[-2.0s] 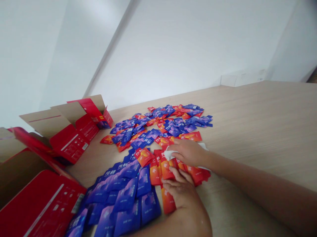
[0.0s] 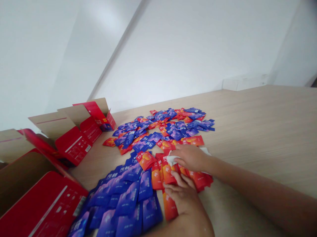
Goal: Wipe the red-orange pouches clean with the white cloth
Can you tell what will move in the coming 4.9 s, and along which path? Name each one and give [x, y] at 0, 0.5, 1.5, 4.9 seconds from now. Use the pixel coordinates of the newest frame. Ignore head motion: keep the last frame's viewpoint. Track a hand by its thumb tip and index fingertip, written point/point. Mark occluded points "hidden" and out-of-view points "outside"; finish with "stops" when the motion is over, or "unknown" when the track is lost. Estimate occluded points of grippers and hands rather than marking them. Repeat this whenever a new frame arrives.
left hand: [180, 191]/[181, 177] [181, 192]/[181, 176] [180, 190]/[182, 176] [173, 190]/[177, 186]

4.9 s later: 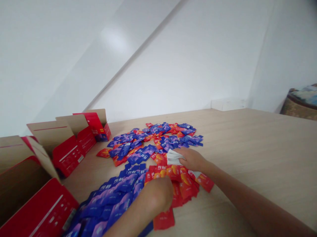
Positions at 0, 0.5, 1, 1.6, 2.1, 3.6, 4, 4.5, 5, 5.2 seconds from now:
left hand: [164, 197]/[168, 195] [185, 204]/[174, 168] [180, 199]/[179, 180] [177, 195]/[178, 182] [178, 196]/[179, 184] [178, 198]/[179, 185] stops

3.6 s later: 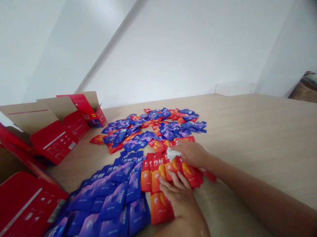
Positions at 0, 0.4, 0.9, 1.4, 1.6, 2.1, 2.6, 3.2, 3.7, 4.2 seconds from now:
white cloth: [174, 154] [172, 156] [172, 155] [172, 157] [173, 152] [174, 152] [174, 151] [181, 141] [212, 142] [211, 141]
right hand: [181, 153]/[172, 150] [180, 156]/[172, 154] [180, 157]/[173, 154] [180, 158]/[174, 154] [181, 154]/[174, 148] [181, 154]/[173, 148] [182, 153]/[175, 147] [185, 144]/[184, 139] [194, 136]/[193, 127] [186, 154]/[183, 144]

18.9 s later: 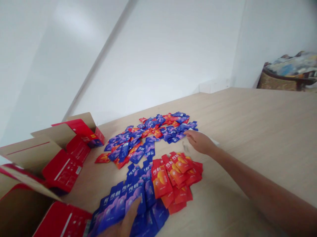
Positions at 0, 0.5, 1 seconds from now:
white cloth: [204, 140] [197, 137] [179, 150]
right hand: [188, 139]/[184, 134] [200, 138]/[195, 130] [182, 155]/[179, 149]

